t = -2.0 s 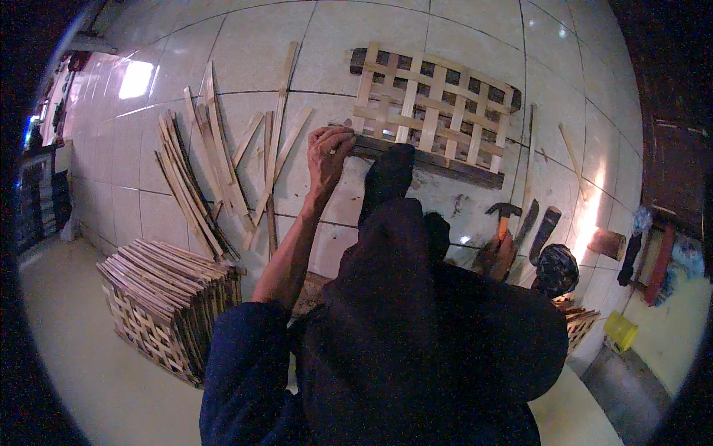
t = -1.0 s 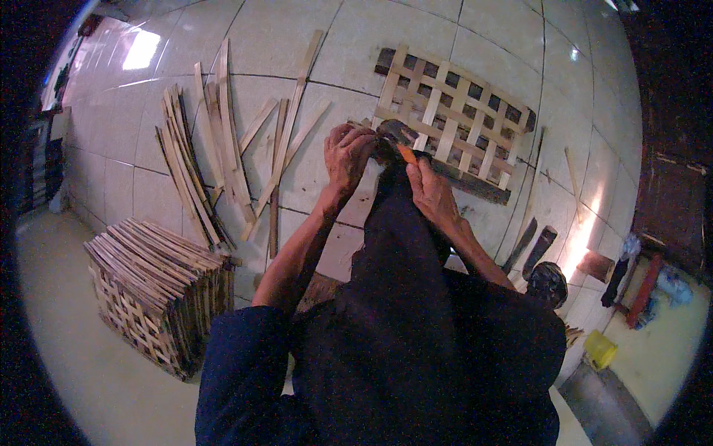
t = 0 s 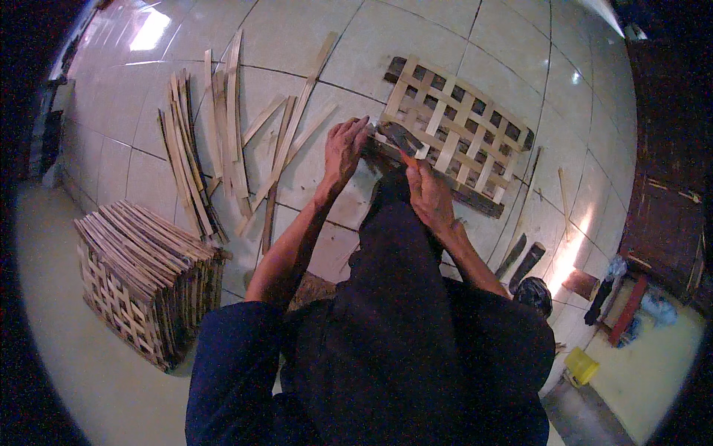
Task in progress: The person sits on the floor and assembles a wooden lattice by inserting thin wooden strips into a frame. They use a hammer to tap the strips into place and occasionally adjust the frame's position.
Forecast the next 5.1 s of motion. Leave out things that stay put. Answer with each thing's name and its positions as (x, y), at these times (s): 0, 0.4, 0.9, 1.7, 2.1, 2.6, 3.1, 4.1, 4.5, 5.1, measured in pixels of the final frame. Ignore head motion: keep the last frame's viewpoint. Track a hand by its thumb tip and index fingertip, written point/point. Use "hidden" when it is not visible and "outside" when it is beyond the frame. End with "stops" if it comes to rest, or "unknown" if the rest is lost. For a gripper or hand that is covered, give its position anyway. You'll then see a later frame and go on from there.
claw hammer with orange handle: (409, 159) (399, 163) (409, 161) (478, 259) (484, 273) (484, 273) (484, 273) (473, 265) (489, 232) (483, 216)
left hand: (365, 134)/(366, 120) (366, 134)/(366, 119) (364, 134)/(365, 119) (407, 147)/(411, 128) (437, 183)/(447, 173) (437, 181)/(448, 175) (464, 223)/(461, 218) (452, 188)/(453, 183) stops
right hand: (407, 174)/(413, 164) (410, 182)/(413, 173) (411, 173)/(403, 152) (463, 269)/(469, 268) (517, 286)/(518, 288) (525, 296)/(526, 300) (470, 236)/(460, 236) (461, 272)/(466, 268) (468, 237)/(467, 230) (464, 220)/(468, 219)

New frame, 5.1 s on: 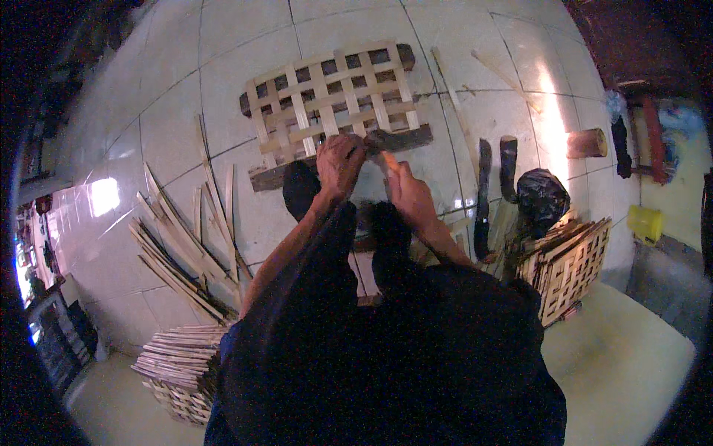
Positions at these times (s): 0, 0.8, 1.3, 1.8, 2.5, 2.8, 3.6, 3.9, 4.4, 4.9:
claw hammer with orange handle: (391, 163) (415, 181) (386, 152) (433, 190) (443, 194) stops
left hand: (365, 151)/(363, 146) (353, 158)/(356, 143) (352, 157)/(356, 139) (346, 155)/(349, 142) (349, 182)/(351, 170) (362, 189)/(359, 184) (363, 184)/(361, 178) (366, 171)/(366, 166) (350, 176)/(357, 177) (352, 181)/(355, 182)
right hand: (392, 174)/(400, 170) (398, 177)/(403, 168) (386, 173)/(392, 158) (430, 200)/(438, 199) (544, 192)/(547, 192) (547, 190)/(551, 190) (560, 195)/(565, 193) (502, 176)/(502, 171) (359, 175)/(365, 144) (365, 183)/(363, 160)

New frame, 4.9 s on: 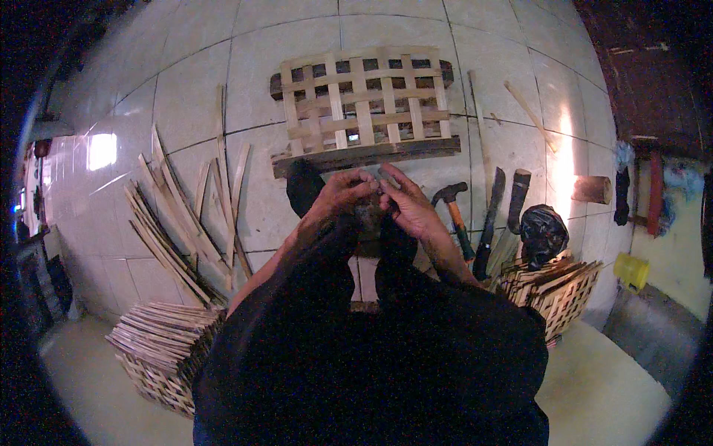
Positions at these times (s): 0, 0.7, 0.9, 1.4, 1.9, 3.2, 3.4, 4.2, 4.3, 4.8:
claw hammer with orange handle: (456, 214) (453, 210) (452, 215) (376, 176) (382, 184) (380, 181) (381, 171) (445, 222) stops
machete: (490, 221) (490, 221) (490, 221) (490, 221) (490, 221) (490, 221) (490, 221) (490, 222) (489, 222) (447, 209)
left hand: (372, 187)/(374, 189) (339, 156)/(336, 151) (341, 157)/(339, 152) (342, 158)/(340, 152) (343, 160)/(342, 154) (327, 174)/(332, 148) (327, 174)/(332, 149) (374, 153)/(382, 129) (377, 151)/(381, 128) (389, 148)/(391, 124)
right hand: (382, 191)/(382, 168) (452, 221)/(460, 209) (451, 221)/(455, 212) (383, 190)/(384, 186) (376, 188)/(380, 184) (375, 185)/(380, 175) (374, 177)/(383, 170) (474, 248)/(487, 247) (473, 249)/(486, 247) (439, 249)/(449, 247)

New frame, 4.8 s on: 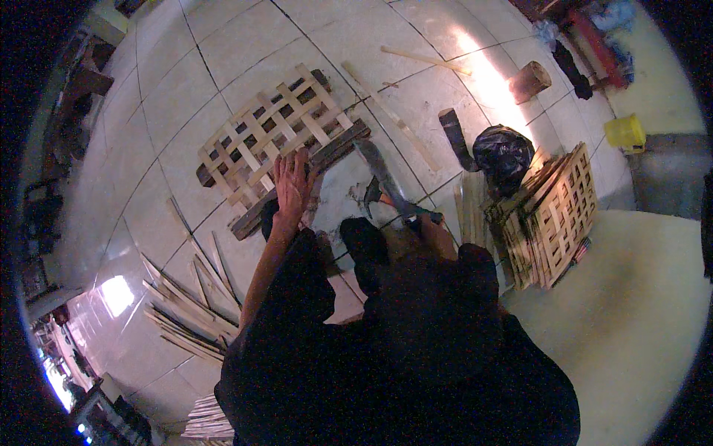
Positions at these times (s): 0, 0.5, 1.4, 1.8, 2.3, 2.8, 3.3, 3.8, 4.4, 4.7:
claw hammer with orange handle: (387, 200) (387, 200) (387, 200) (387, 200) (387, 200) (387, 200) (394, 204) (388, 204) (383, 195) (368, 159)
woven bamboo lattice panel: (278, 143) (278, 143) (275, 140) (276, 131) (194, 92) (267, 147) (262, 149) (266, 146) stops
machete: (392, 190) (377, 187) (339, 211) (345, 202) (428, 168) (426, 165) (430, 173) stops
left hand: (316, 170)/(304, 150) (316, 170)/(310, 149) (330, 167)/(314, 146) (302, 151)/(307, 128) (176, 161)/(171, 152) (276, 197)/(275, 189) (294, 191)/(281, 179) (300, 181)/(294, 166) (307, 179)/(300, 164) (311, 179)/(287, 155)
right hand: (409, 228)/(422, 220) (388, 232)/(399, 223) (369, 234)/(381, 223) (382, 233)/(389, 220) (440, 202)/(452, 196) (429, 199)/(436, 185) (411, 218)/(413, 205) (399, 215)/(403, 211) (397, 205)/(397, 209) (384, 174)/(377, 184)

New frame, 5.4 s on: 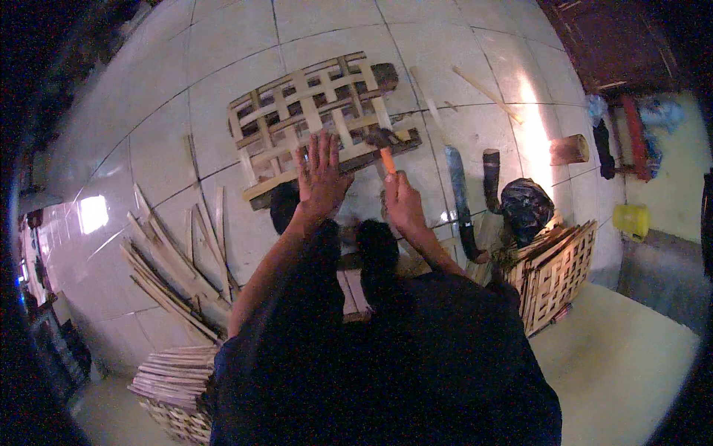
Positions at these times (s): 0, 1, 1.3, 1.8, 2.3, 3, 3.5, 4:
claw hammer with orange handle: (388, 162) (360, 172) (357, 173) (362, 175) (368, 166) (351, 176) (355, 179) (407, 209)
woven bamboo lattice panel: (312, 123) (311, 120) (310, 120) (321, 109) (321, 110) (324, 109) stops
left hand: (352, 173)/(334, 136) (334, 195)/(333, 161) (330, 189)/(327, 157) (309, 173)/(307, 159) (277, 182)/(268, 170) (279, 181)/(275, 173) (282, 180)/(277, 169) (280, 150)/(271, 130)
right hand: (392, 175)/(395, 177) (370, 184)/(377, 184) (369, 185)/(375, 187) (375, 187)/(368, 196) (378, 176)/(365, 189) (354, 193)/(361, 189) (360, 186)/(365, 178) (417, 220)/(422, 217)

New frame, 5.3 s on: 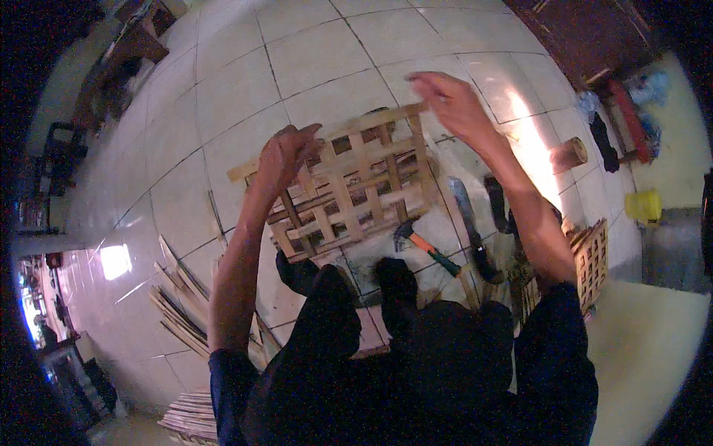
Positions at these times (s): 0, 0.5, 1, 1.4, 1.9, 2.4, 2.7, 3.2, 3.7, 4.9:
claw hammer with orange handle: (423, 244) (421, 241) (430, 239) (407, 148) (385, 117) (346, 134) (379, 134) (444, 197) (449, 206) (449, 206)
woven bamboo lattice panel: (345, 184) (329, 161) (322, 201) (319, 196) (325, 196) (323, 201) (321, 198) (323, 198) (330, 189) (344, 160)
left hand: (316, 142)/(311, 123) (293, 134)/(290, 120) (290, 166)/(287, 150) (336, 155)/(322, 130) (350, 168)/(333, 145) (351, 168)/(333, 144) (347, 170)/(330, 144) (246, 209)/(235, 208) (253, 200)/(237, 192) (282, 180)/(288, 171)
right hand: (418, 90)/(416, 87) (440, 265)/(447, 251) (443, 275)/(443, 267) (407, 174)/(404, 175) (374, 143)/(379, 141) (363, 147)/(369, 144) (395, 151)/(398, 145) (446, 190)/(454, 183) (385, 140)/(387, 136) (306, 195)/(304, 182)

